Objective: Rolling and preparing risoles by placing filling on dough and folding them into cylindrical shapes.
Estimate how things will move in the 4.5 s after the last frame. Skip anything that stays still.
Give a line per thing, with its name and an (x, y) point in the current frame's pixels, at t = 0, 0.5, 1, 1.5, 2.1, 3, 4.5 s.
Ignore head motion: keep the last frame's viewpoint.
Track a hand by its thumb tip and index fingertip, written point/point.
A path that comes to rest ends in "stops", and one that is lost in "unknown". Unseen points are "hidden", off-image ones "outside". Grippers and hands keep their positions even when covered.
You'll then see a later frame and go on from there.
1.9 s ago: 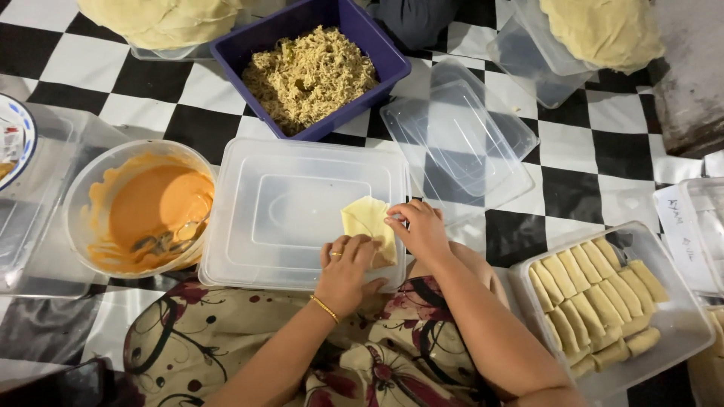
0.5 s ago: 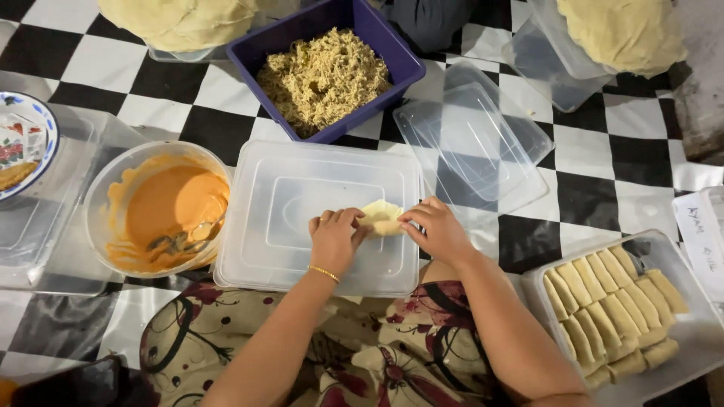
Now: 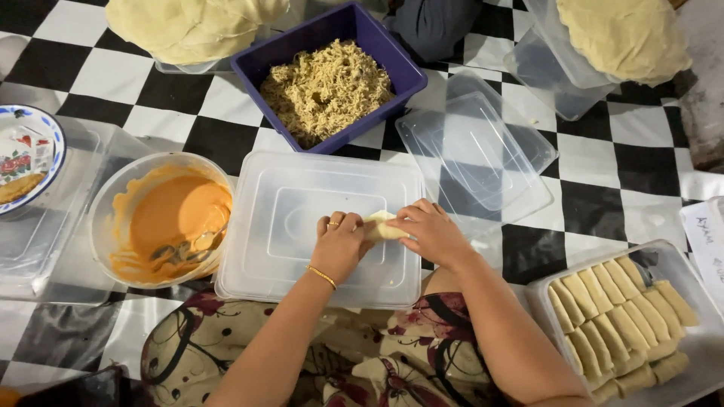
pale yellow rolled risole: (385, 227) (381, 215) (375, 240) (331, 255) (336, 258) (351, 268) (393, 249)
left hand: (370, 245)/(371, 225) (369, 222)/(372, 210) (371, 265)/(382, 234) (272, 265)/(334, 232) (291, 272)/(336, 233) (316, 288)/(355, 241) (372, 243)/(359, 224)
right hand: (401, 241)/(392, 225) (399, 214)/(390, 208) (374, 234)/(375, 210) (336, 300)/(354, 264) (367, 270)/(369, 267) (373, 272)/(374, 253) (424, 274)/(407, 244)

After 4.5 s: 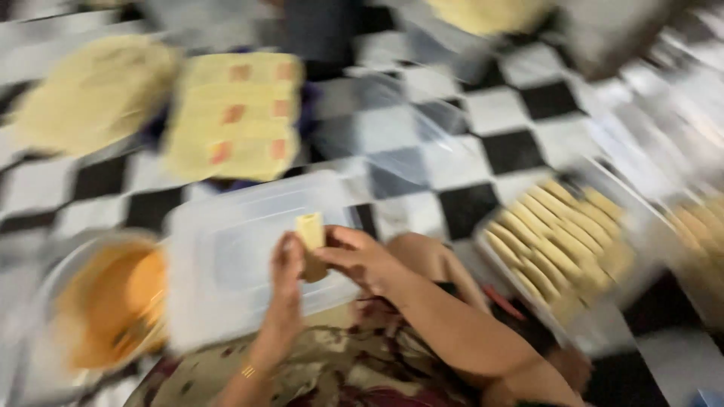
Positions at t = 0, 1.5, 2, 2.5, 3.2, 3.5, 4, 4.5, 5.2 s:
translucent rectangular plastic lid: (262, 258) (262, 258) (266, 256) (267, 251) (411, 105) (424, 135) (396, 145) stops
tray covered with six filled dough wrappers: (235, 115) (235, 115) (235, 115) (235, 115) (235, 115) (235, 115) (235, 115) (230, 131) (191, 142)
metal spoon: (154, 314) (154, 314) (154, 314) (142, 321) (147, 312) (148, 311) (139, 316) (136, 316) (135, 324)
round dough wrapper with sausage and egg: (201, 122) (201, 122) (201, 122) (201, 122) (201, 122) (201, 122) (201, 122) (201, 122) (145, 130)
left hand: (296, 248)/(287, 236) (254, 305)/(252, 293) (174, 326)/(164, 324) (160, 323)/(145, 319) (141, 326)/(125, 328) (153, 319)/(135, 317) (158, 316)/(140, 312) (170, 312)/(154, 306) (196, 291)/(193, 269)
right hand: (325, 253)/(314, 235) (567, 195)/(567, 180) (350, 232)/(353, 203) (338, 237)/(337, 222) (449, 179)/(449, 172) (447, 176)/(448, 173) (331, 154)/(334, 155) (276, 137)/(279, 147) (268, 164)/(261, 165)

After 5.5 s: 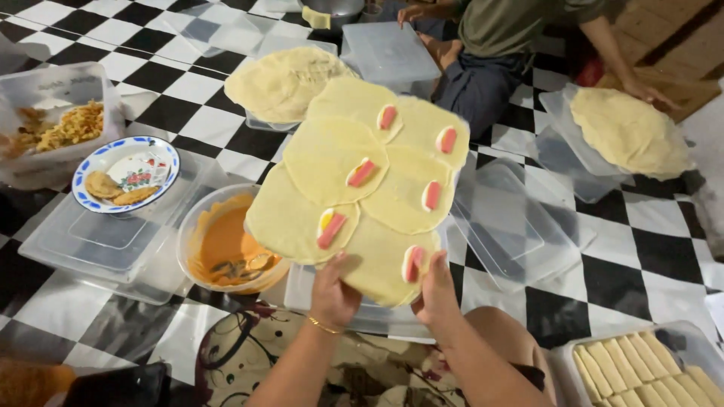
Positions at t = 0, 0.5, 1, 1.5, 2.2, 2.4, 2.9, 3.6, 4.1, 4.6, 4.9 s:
tray covered with six filled dough wrappers: (360, 189) (383, 270) (379, 269) (391, 269) (393, 259) stops
metal spoon: (260, 262) (260, 262) (260, 262) (260, 262) (250, 253) (260, 261) (270, 241) (250, 260) (294, 232) (354, 206) (287, 232)
round plastic tub of orange sauce: (233, 239) (233, 239) (233, 239) (233, 239) (236, 236) (243, 242) (241, 238) (268, 244) (271, 252) stops
round dough wrapper with sausage and egg: (336, 161) (368, 229) (375, 240) (386, 239) (398, 234) stops
left hand: (338, 254)/(348, 235) (298, 269)/(320, 274) (305, 261)/(291, 260) (321, 272)/(306, 269) (183, 223)/(170, 224) (187, 230)/(168, 233) (185, 229)/(158, 237) (195, 237)/(197, 247) (203, 253)/(189, 254) (208, 265)/(209, 276) (203, 256)/(202, 257)
right hand: (451, 248)/(411, 249) (529, 253)/(477, 256) (460, 272)/(465, 289) (473, 263)/(481, 281) (279, 248)/(284, 245) (278, 251)/(282, 252) (286, 224)/(290, 226) (256, 266)/(263, 273) (331, 244)/(327, 240) (385, 228)/(377, 223) (319, 240)/(316, 236)

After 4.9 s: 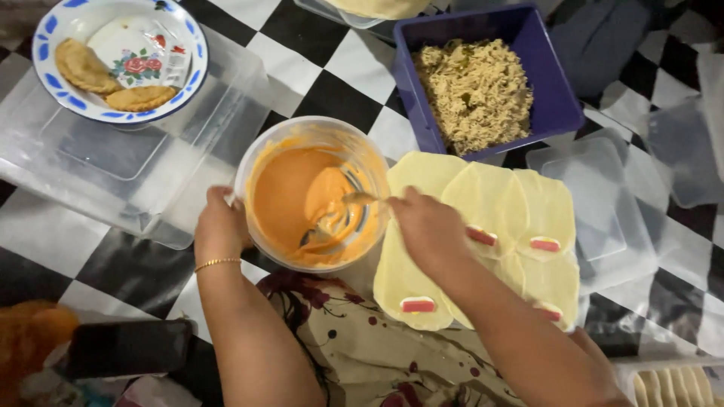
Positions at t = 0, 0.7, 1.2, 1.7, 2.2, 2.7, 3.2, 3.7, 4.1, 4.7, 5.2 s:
metal spoon: (360, 199) (310, 232) (444, 229) (535, 232) (322, 221) (307, 233) (421, 243) (600, 262) (463, 199) (297, 219) (282, 261)
round plastic tub of orange sauce: (315, 193) (310, 194) (294, 201) (293, 204) (295, 197) (296, 197) (287, 208) (279, 210) (287, 205) (291, 199) (284, 199)
left hand: (234, 201)/(229, 196) (228, 186)/(220, 171) (223, 209)/(206, 195) (223, 201)/(197, 180) (218, 190)/(194, 168) (216, 188)/(199, 168) (218, 199)/(206, 181) (220, 201)/(211, 182) (226, 194)/(212, 174) (217, 189)/(201, 168) (215, 188)/(200, 169)
right hand: (401, 218)/(395, 208) (332, 244)/(331, 247) (490, 264)/(483, 255) (564, 269)/(561, 257) (359, 221)/(352, 223) (327, 250)/(327, 247) (470, 268)/(463, 261) (624, 299)/(620, 290) (510, 237)/(503, 224) (315, 229)/(316, 228) (329, 260)/(326, 257)

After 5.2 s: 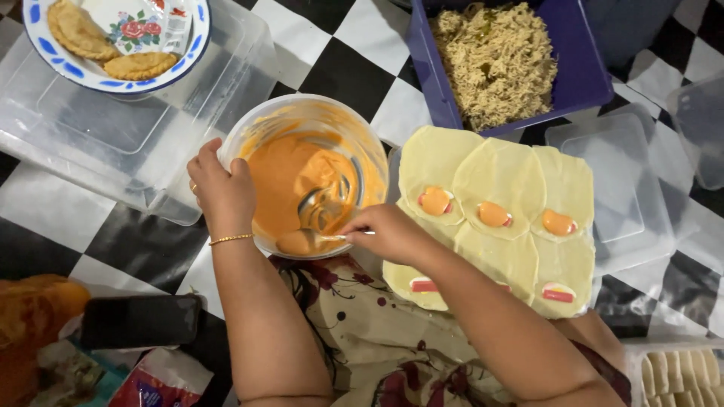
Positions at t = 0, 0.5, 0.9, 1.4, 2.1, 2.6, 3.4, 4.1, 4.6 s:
metal spoon: (305, 241) (434, 279) (451, 226) (307, 199) (327, 232) (510, 298) (336, 197) (309, 212) (455, 237)
round plastic tub of orange sauce: (303, 176) (300, 173) (301, 174) (308, 174) (304, 176) (299, 178) (305, 174) (301, 174) (289, 179)
left hand: (235, 165)/(218, 144) (239, 165)/(226, 143) (239, 161)/(224, 143) (233, 161)/(218, 140) (234, 162)/(217, 142) (238, 168)/(231, 150) (227, 157)/(208, 137) (223, 153)/(209, 134) (228, 158)/(218, 138)
right hand: (353, 240)/(349, 237) (493, 309)/(481, 289) (496, 257)/(486, 246) (334, 202)/(331, 203) (383, 242)/(379, 237) (565, 330)/(555, 316) (373, 207)/(365, 206) (326, 226)/(323, 228) (508, 273)/(494, 259)

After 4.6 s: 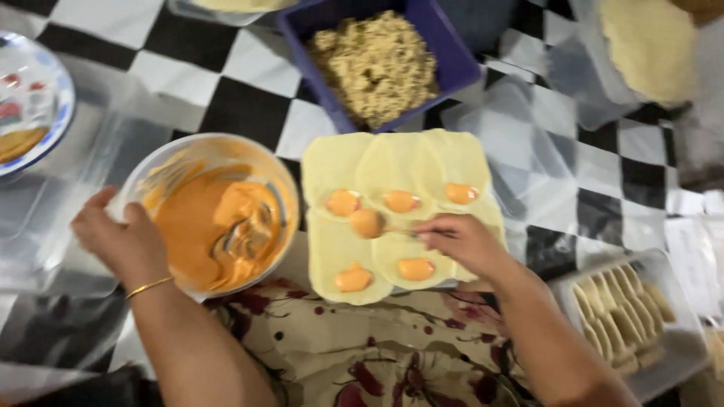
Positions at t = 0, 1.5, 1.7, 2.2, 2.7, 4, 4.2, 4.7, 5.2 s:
metal spoon: (373, 224) (432, 201) (436, 197) (364, 203) (367, 198) (258, 234) (242, 238) (250, 235) (258, 233)
left hand: (130, 210)/(113, 194) (288, 251)/(299, 242) (284, 244)/(292, 237) (277, 243)/(283, 235) (269, 234)/(274, 229) (187, 247)/(159, 244) (192, 245)/(169, 242) (313, 226)/(309, 212) (384, 223)/(379, 211)
right hand: (426, 242)/(413, 234) (462, 227)/(454, 219) (461, 224)/(456, 217) (398, 223)/(389, 212) (402, 217)/(393, 208) (306, 239)/(301, 237) (285, 247)/(292, 243) (451, 211)/(450, 204) (427, 207)/(431, 208)

